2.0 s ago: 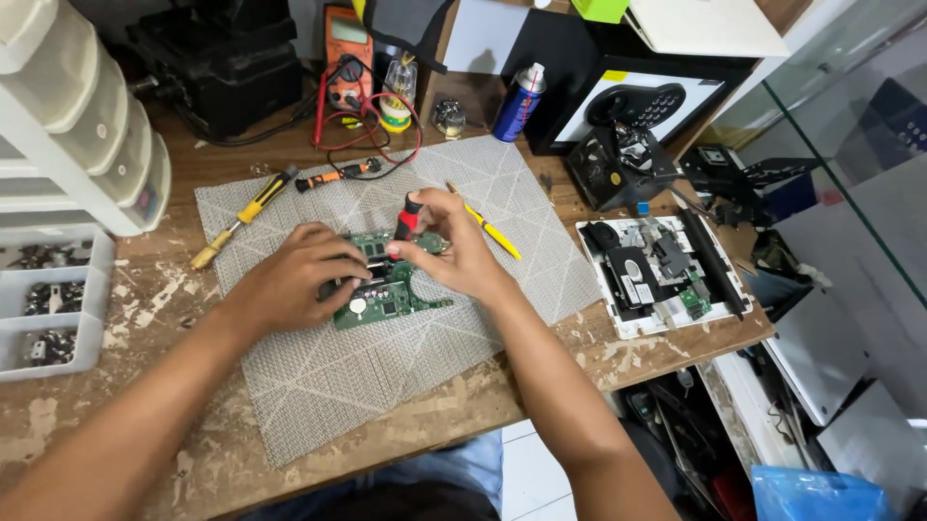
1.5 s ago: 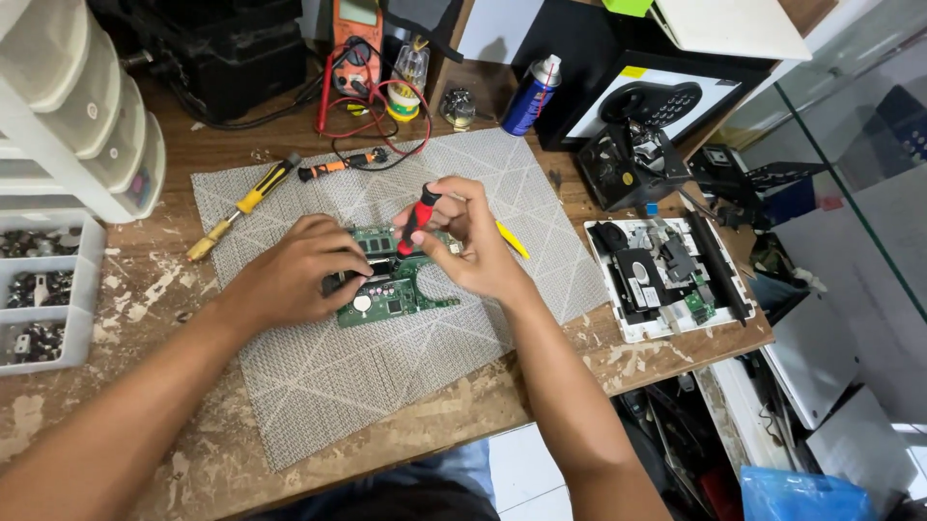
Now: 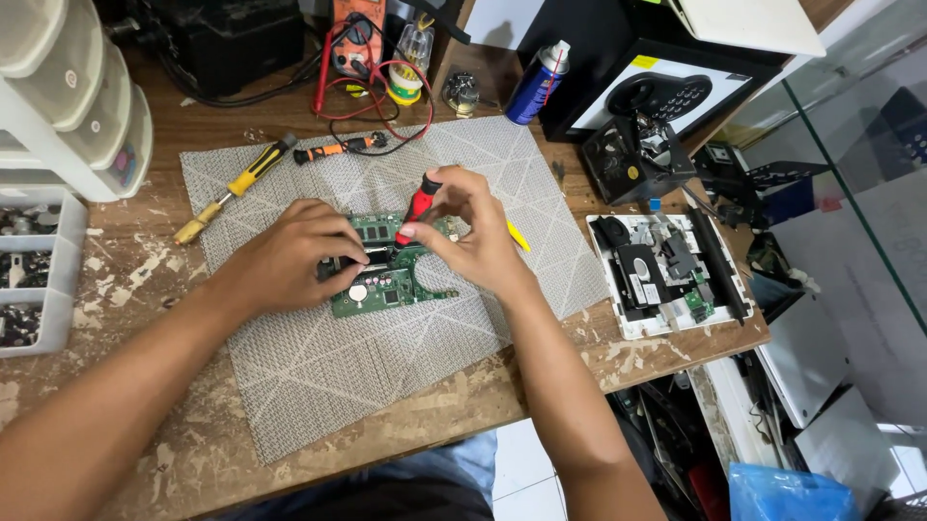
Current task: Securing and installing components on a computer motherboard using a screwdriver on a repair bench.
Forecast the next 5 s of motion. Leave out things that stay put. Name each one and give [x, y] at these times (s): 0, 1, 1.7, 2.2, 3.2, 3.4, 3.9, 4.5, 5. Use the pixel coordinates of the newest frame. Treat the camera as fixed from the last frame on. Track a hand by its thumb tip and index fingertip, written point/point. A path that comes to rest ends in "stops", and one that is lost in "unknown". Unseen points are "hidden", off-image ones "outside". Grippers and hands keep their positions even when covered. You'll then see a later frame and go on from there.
right hand: [411, 225]/[432, 172] [412, 218]/[426, 160] [406, 225]/[417, 162] [408, 225]/[419, 161] [406, 221]/[419, 154] [413, 218]/[421, 150] [407, 229]/[416, 160] [415, 220]/[422, 160] [418, 220]/[423, 160]

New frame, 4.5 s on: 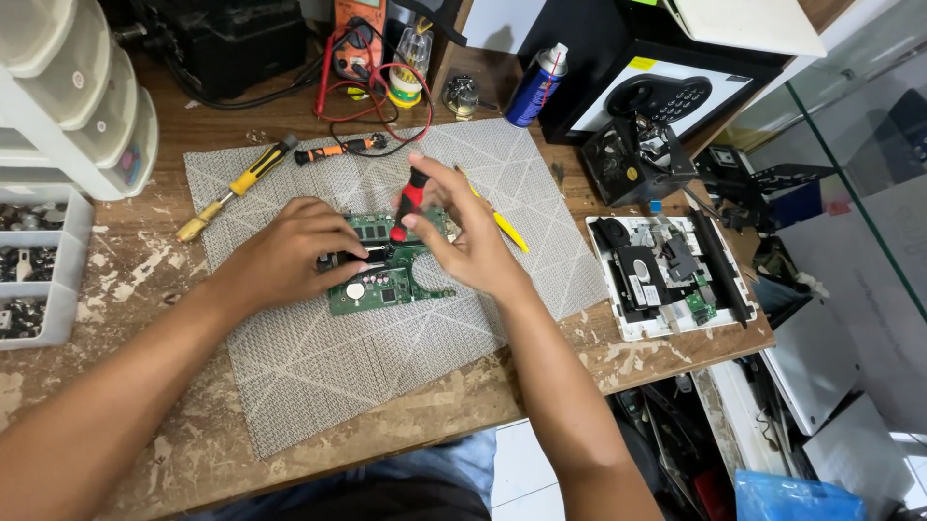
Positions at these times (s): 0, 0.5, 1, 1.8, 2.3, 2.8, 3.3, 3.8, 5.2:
red and black screwdriver: [408, 205] [408, 206] [403, 210] [406, 205] [409, 208] [411, 208] [414, 196] [463, 172] [463, 176]
small metal heatsink plate, black on one side: [369, 256] [369, 255] [370, 255] [369, 255] [370, 254] [369, 254] [371, 252] [367, 241] [358, 219]
left hand: [362, 272]/[366, 258] [361, 274]/[367, 260] [362, 275]/[366, 262] [359, 273]/[367, 258] [359, 273]/[363, 258] [360, 274]/[363, 257] [362, 272]/[364, 256] [354, 255]/[355, 243] [340, 228]/[344, 211]
right hand: [410, 218]/[417, 158] [414, 218]/[418, 158] [399, 227]/[407, 165] [408, 214]/[412, 152] [397, 220]/[407, 156] [404, 220]/[411, 156] [413, 205]/[428, 141] [472, 162]/[511, 110] [475, 156]/[509, 115]

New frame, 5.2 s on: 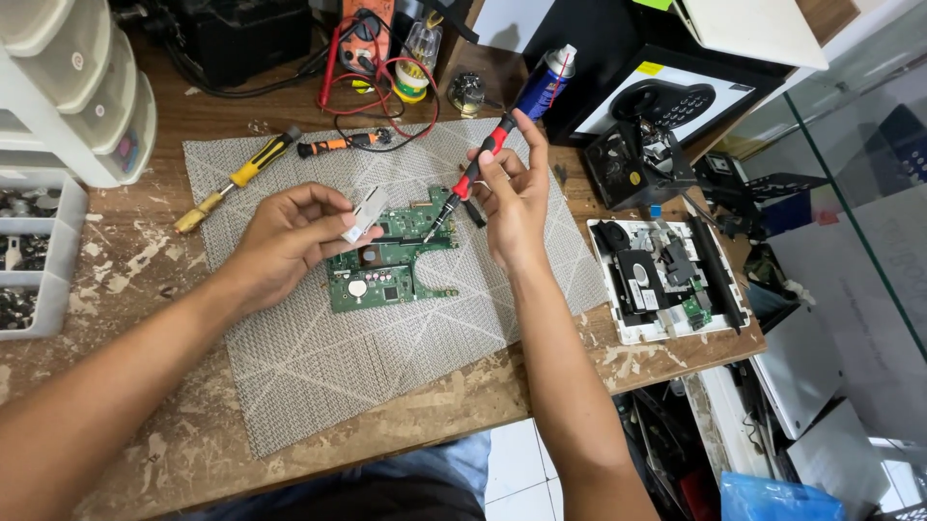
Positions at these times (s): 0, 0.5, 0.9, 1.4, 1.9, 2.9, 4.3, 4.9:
small metal heatsink plate, black on one side: [365, 216] [384, 237] [392, 238] [404, 250] [401, 250] [404, 240] [399, 248] [399, 248]
left hand: [347, 225]/[350, 206] [360, 249]/[357, 237] [380, 254]/[372, 243] [393, 261]/[384, 247] [395, 248]/[398, 240] [399, 255]/[401, 245] [283, 202]/[285, 200] [279, 198]/[279, 197]
right hand: [485, 155]/[519, 115] [489, 154]/[522, 112] [496, 152]/[528, 112] [485, 155]/[515, 114] [482, 158]/[513, 116] [467, 163]/[502, 120] [475, 160]/[511, 118] [476, 159]/[511, 118]

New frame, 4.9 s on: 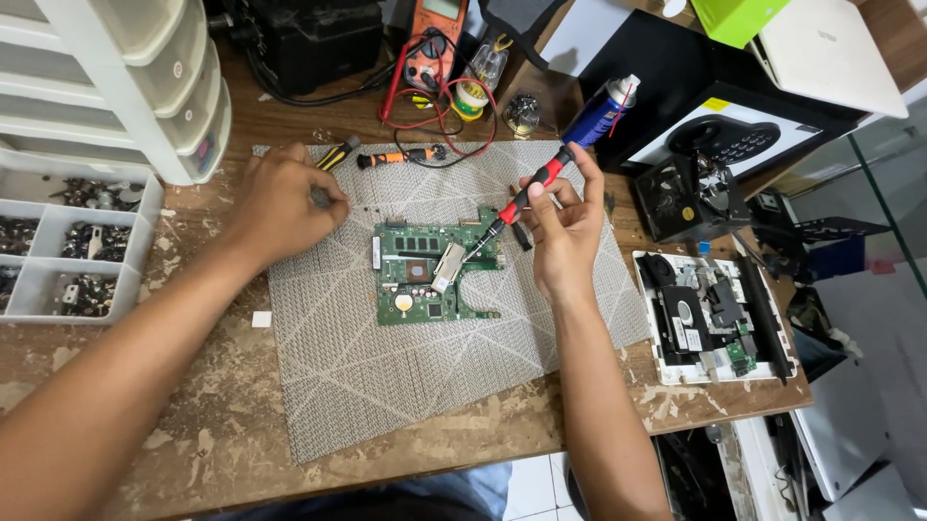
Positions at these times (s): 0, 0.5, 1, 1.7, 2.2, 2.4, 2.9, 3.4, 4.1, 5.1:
red and black screwdriver: [519, 203] [522, 202] [530, 201] [531, 202] [532, 199] [529, 200] [529, 198] [531, 199] [529, 199] [580, 207]
left hand: [338, 207]/[338, 206] [331, 202]/[336, 197] [359, 212]/[359, 206] [359, 210]/[360, 208] [375, 212]/[371, 209] [374, 208]/[368, 205] [360, 201]/[357, 202] [358, 204]/[354, 206] [347, 198]/[344, 199] [435, 298]/[465, 238]
right hand: [536, 186]/[575, 147] [539, 185]/[577, 147] [537, 185]/[577, 147] [538, 185]/[577, 146] [535, 187]/[575, 148] [534, 188]/[574, 148] [536, 185]/[575, 147] [539, 186]/[577, 148] [537, 186]/[576, 147] [523, 204]/[537, 154]

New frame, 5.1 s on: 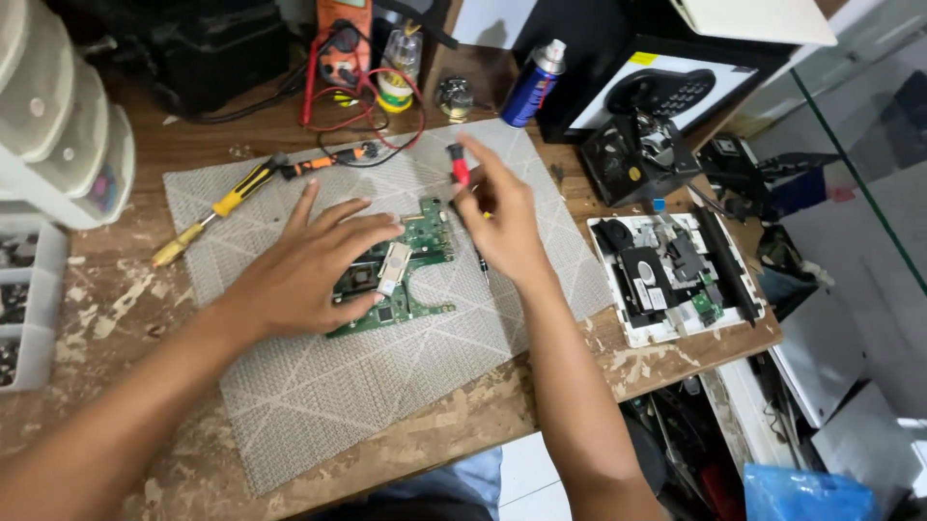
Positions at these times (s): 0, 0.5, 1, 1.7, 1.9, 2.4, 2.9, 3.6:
red and black screwdriver: [466, 195] [498, 212] [470, 217] [409, 221] stops
small metal heatsink plate, black on one side: [392, 268] [391, 268] [388, 266] [377, 254] [377, 252] [375, 253] [377, 256] [374, 262]
left hand: [378, 303]/[399, 236] [382, 304]/[406, 245] [386, 305]/[401, 242] [378, 286]/[376, 229] [376, 285]/[372, 234] [373, 279]/[370, 236] [371, 281]/[370, 237] [382, 301]/[367, 242]
right hand: [458, 191]/[461, 138] [476, 214]/[467, 180] [462, 228]/[446, 187] [420, 228]/[406, 195] [389, 245]/[370, 232] [390, 251]/[373, 242] [392, 253]/[387, 246] [379, 259]/[383, 254]

